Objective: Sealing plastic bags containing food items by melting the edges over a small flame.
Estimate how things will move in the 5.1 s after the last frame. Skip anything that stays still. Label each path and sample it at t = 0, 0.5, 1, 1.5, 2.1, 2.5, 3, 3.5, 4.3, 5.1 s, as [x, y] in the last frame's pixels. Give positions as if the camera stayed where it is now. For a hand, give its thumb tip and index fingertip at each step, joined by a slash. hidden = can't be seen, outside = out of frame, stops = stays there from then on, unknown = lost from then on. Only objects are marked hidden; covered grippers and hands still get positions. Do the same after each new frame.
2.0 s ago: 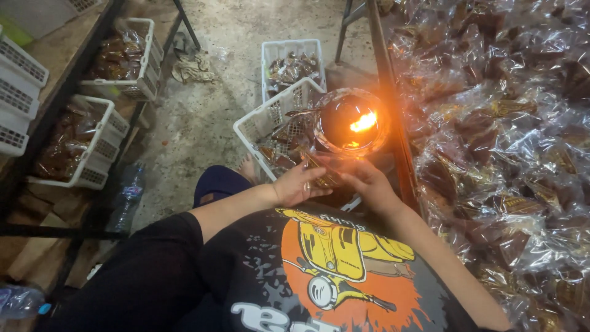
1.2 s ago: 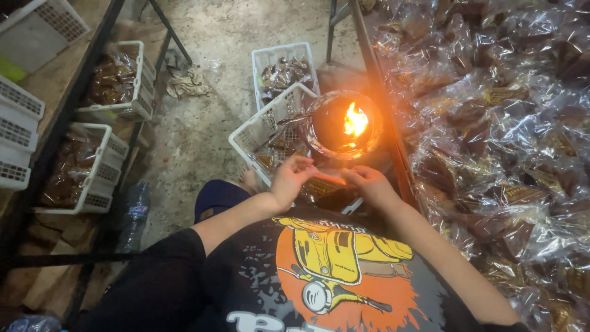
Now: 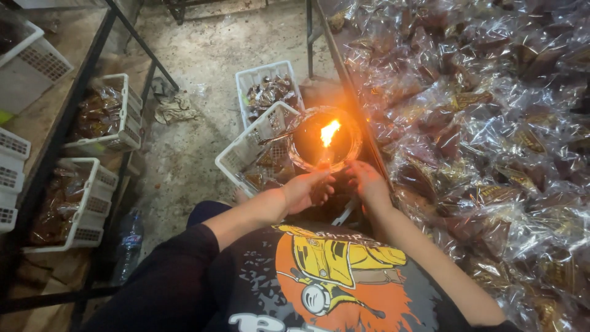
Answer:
clear plastic bag of brown food: [322, 183] [314, 200] hidden hidden hidden hidden hidden hidden hidden hidden
clear plastic bag of brown food: hidden hidden [429, 145] [310, 192] [313, 199] [315, 189] [313, 195] [306, 196] [315, 190] [311, 193]
left hand: [328, 170]/[333, 181] [314, 189]/[312, 180] [307, 196]/[304, 191] [315, 193]/[308, 173] [314, 195]/[313, 189] [303, 191]/[300, 172] [298, 189]/[294, 187] [291, 180]/[288, 181] [320, 185]/[323, 193] [313, 185]/[306, 167]
right hand: [353, 161]/[347, 162] [308, 193]/[316, 204] [410, 163]/[431, 141] [309, 198]/[309, 192] [308, 193]/[314, 184] [329, 179]/[334, 177] [337, 170]/[348, 162] [320, 185]/[329, 183] [361, 159]/[360, 158] [308, 194]/[314, 200]

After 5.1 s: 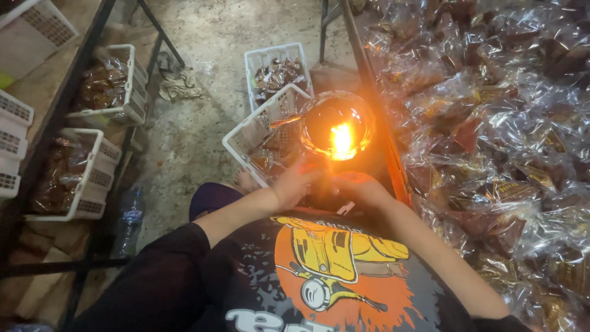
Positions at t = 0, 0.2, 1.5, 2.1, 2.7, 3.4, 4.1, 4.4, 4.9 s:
left hand: [327, 172]/[320, 153] [321, 173]/[316, 164] [321, 182]/[312, 158] [321, 188]/[313, 162] [312, 170]/[307, 167] [334, 192]/[336, 185] [332, 175]/[327, 155] [324, 173]/[326, 166] [308, 181]/[310, 177]
right hand: [323, 180]/[327, 187] [350, 160]/[349, 163] [349, 160]/[354, 161] [356, 157]/[358, 159] [334, 170]/[341, 173] [377, 149]/[373, 148] [351, 155]/[348, 160] [339, 163]/[343, 167] [443, 160]/[476, 129]

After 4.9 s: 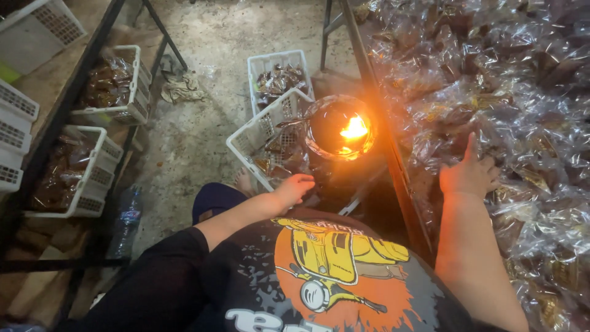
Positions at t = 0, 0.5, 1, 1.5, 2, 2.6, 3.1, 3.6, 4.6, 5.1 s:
left hand: [312, 182]/[313, 179] [276, 179]/[272, 184] [272, 178]/[266, 184] [273, 186]/[272, 183] [274, 188]/[274, 184] [272, 182]/[275, 185] [264, 180]/[263, 186] [258, 179]/[257, 185] [321, 192]/[330, 190] [311, 189]/[306, 187]
right hand: [443, 163]/[474, 134] [427, 166]/[466, 143] [394, 204]/[422, 177] [399, 202]/[419, 186] [401, 202]/[420, 187] [401, 204]/[418, 192] [400, 204]/[418, 189] [399, 203]/[419, 189] [327, 210]/[323, 208] [323, 188]/[321, 173]

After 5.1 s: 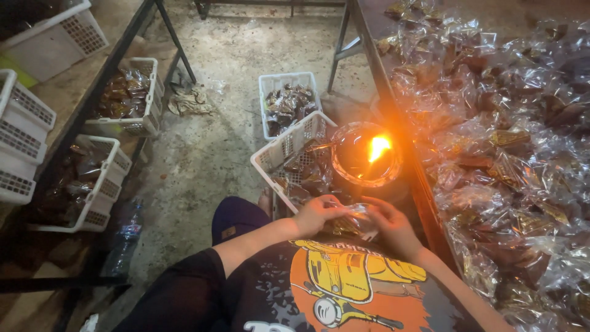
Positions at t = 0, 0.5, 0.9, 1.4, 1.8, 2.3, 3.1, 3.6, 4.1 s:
clear plastic bag of brown food: [350, 220] [355, 217] [350, 212] [337, 217] [378, 187] [347, 198] hidden hidden hidden
clear plastic bag of brown food: hidden hidden hidden hidden hidden hidden hidden [558, 218] [347, 225]
left hand: [346, 213]/[340, 210] [353, 234]/[350, 213] [344, 231]/[346, 219] [337, 199]/[343, 193] [324, 193]/[331, 191] [340, 206]/[340, 195] [337, 212]/[337, 204] [333, 212]/[335, 205] [343, 219]/[345, 205]
right hand: [361, 213]/[358, 198] [367, 188]/[363, 202] [376, 186]/[365, 187] [342, 221]/[345, 227] [370, 181]/[374, 184] [352, 198]/[351, 208] [465, 215]/[467, 194] [553, 212]/[561, 211] [355, 222]/[360, 214]

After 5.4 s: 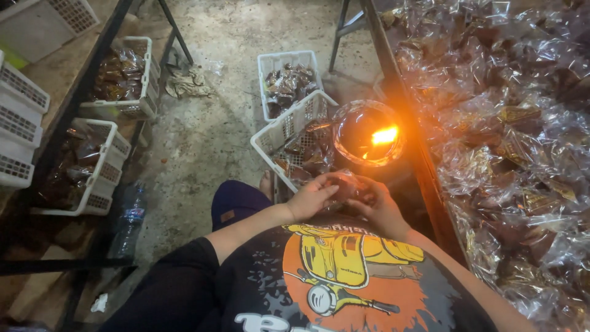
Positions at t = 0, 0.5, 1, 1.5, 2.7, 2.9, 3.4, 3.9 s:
left hand: [337, 187]/[342, 174] [342, 193]/[343, 179] [337, 195]/[334, 175] [334, 188]/[333, 175] [337, 191]/[339, 186] [336, 191]/[333, 185] [332, 182]/[329, 181] [357, 214]/[350, 192]
right hand: [339, 202]/[354, 174] [355, 188]/[354, 178] [361, 190]/[369, 180] [359, 193]/[363, 192] [335, 203]/[339, 194] [363, 190]/[374, 170] [358, 189]/[364, 197] [341, 190]/[342, 191]

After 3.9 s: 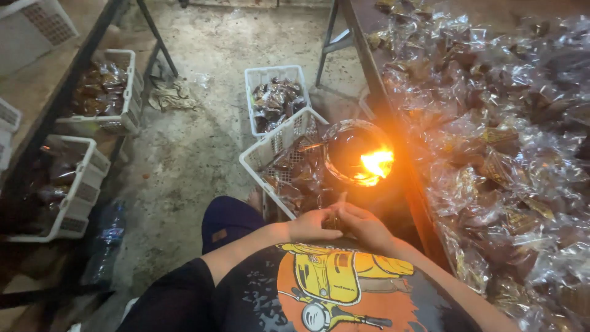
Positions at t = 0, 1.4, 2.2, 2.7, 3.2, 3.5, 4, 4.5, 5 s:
clear plastic bag of brown food: [335, 218] [370, 192] [334, 215] hidden hidden hidden hidden hidden hidden
clear plastic bag of brown food: hidden hidden hidden [513, 208] [475, 195] [346, 219] [342, 222] [353, 217] [337, 217]
left hand: [351, 236]/[343, 212] [322, 202]/[323, 191] [332, 212]/[334, 196] [331, 214]/[333, 204] [338, 208]/[344, 202] [352, 221]/[339, 203] [337, 208]/[328, 215] [349, 231]/[339, 211] [336, 200]/[348, 198]
right hand: [336, 212]/[336, 213] [369, 185]/[369, 187] [354, 209]/[352, 218] [491, 214]/[512, 203] [462, 193]/[462, 181] [346, 232]/[352, 196] [347, 232]/[354, 214] [345, 212]/[338, 214] [330, 219]/[331, 220]

